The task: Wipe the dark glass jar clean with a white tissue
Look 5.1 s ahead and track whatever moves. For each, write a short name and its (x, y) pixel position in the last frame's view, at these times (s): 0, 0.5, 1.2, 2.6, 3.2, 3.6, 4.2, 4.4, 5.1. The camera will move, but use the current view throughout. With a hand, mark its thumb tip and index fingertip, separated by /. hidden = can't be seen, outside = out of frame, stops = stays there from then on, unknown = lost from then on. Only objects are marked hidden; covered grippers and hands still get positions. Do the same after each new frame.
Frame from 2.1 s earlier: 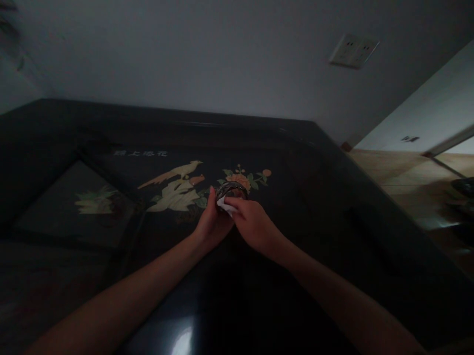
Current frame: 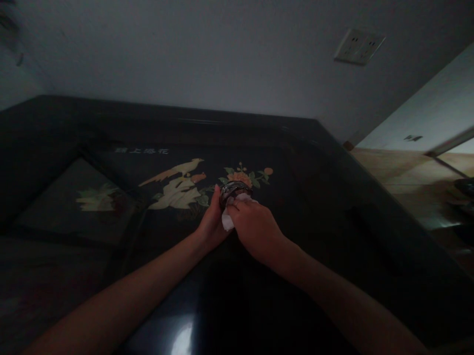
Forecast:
right hand: (235, 213)/(228, 212) (230, 210)/(218, 201) (235, 217)/(227, 209) (237, 210)/(222, 210) (236, 215)/(229, 209) (236, 212)/(226, 212) (234, 212)/(222, 212) (231, 213)/(228, 209) (236, 208)/(216, 199)

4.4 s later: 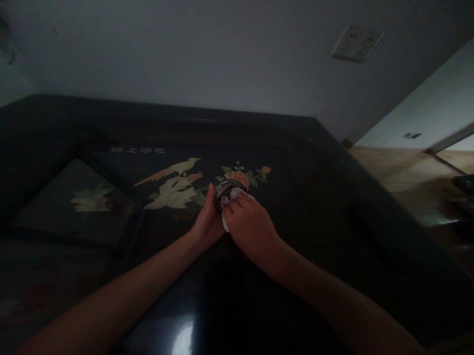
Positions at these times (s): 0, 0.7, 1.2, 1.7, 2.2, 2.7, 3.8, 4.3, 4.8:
white tissue: (230, 205) (228, 207) (230, 208) (228, 207) (230, 209) (229, 209) (229, 211) (249, 186) (247, 201)
left hand: (215, 187)/(238, 186) (212, 187)/(236, 186) (215, 186)/(237, 187) (214, 187)/(235, 188) (216, 187)/(238, 189) (213, 188)/(233, 187) (214, 186)/(235, 188) (238, 198)/(239, 182) (232, 193)/(239, 194)
right hand: (227, 213)/(224, 208) (231, 207)/(211, 198) (229, 213)/(224, 210) (231, 204)/(214, 195) (229, 214)/(226, 212) (231, 206)/(212, 197) (226, 206)/(215, 204) (244, 189)/(237, 187) (242, 200)/(236, 206)

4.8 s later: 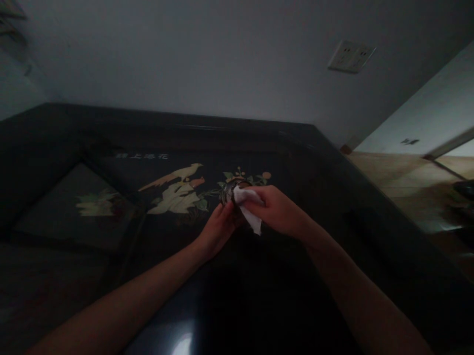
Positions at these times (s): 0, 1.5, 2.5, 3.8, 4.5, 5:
white tissue: (249, 206) (228, 212) (231, 212) (228, 211) (242, 204) (231, 206)
left hand: (235, 198)/(241, 199) (218, 190)/(238, 192) (220, 191)/(238, 192) (218, 189)/(236, 190) (223, 190)/(240, 191) (220, 190)/(236, 192)
right hand: (244, 205)/(239, 211) (233, 220)/(221, 205) (238, 215)/(222, 212) (236, 216)/(221, 211) (236, 214)/(232, 211) (233, 208)/(216, 204)

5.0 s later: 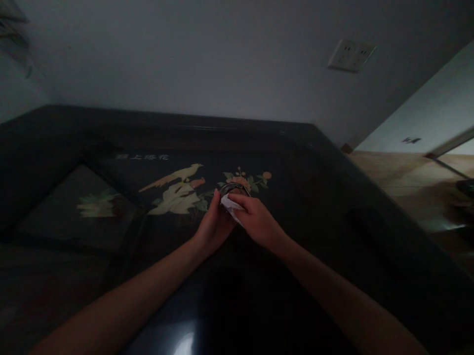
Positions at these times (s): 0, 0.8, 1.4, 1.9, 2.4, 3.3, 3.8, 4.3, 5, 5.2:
white tissue: (231, 206) (240, 206) (228, 211) (241, 205) (231, 205) (231, 210) (229, 208) (244, 204) (231, 205) (232, 211)
right hand: (233, 209)/(216, 205) (237, 214)/(232, 211) (234, 216)/(221, 208) (238, 214)/(233, 213) (234, 208)/(217, 202) (236, 212)/(226, 212) (234, 215)/(219, 207) (234, 217)/(232, 211) (234, 210)/(215, 203) (238, 218)/(223, 216)

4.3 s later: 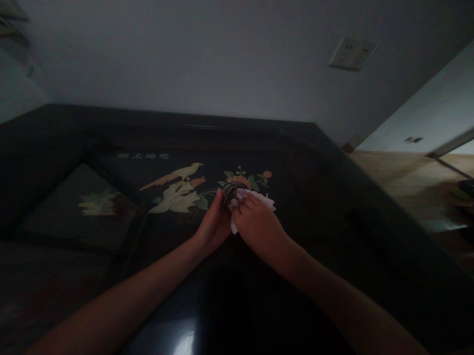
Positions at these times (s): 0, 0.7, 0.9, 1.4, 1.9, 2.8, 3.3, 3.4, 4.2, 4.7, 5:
white tissue: (244, 203) (231, 204) (232, 209) (242, 204) (227, 205) (232, 202) (229, 202) (229, 202) (230, 200) (236, 199) (234, 203)
right hand: (234, 216)/(233, 209) (234, 209)/(215, 202) (238, 216)/(223, 214) (237, 215)/(232, 209) (227, 215)/(219, 198) (229, 212)/(225, 195) (228, 211)/(221, 199) (228, 211)/(222, 196) (225, 212)/(219, 200) (232, 212)/(231, 194) (231, 213)/(227, 208)

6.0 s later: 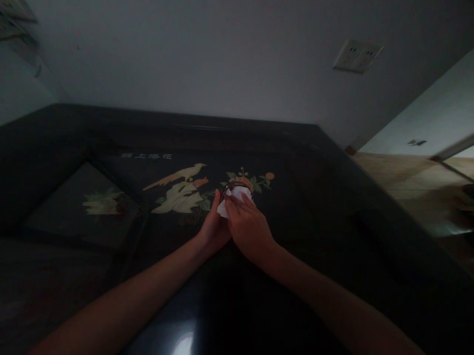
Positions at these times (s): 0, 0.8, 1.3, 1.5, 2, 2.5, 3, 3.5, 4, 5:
white tissue: (234, 200) (235, 198) (236, 201) (236, 199) (237, 199) (238, 197) (237, 198) (233, 196) (240, 195) (246, 200)
right hand: (229, 212)/(224, 198) (229, 212)/(224, 197) (233, 212)/(227, 200) (232, 211)/(229, 197) (233, 211)/(229, 196) (233, 209)/(231, 196) (230, 212)/(224, 203) (231, 210)/(224, 201) (238, 212)/(233, 209) (241, 211)/(238, 205)

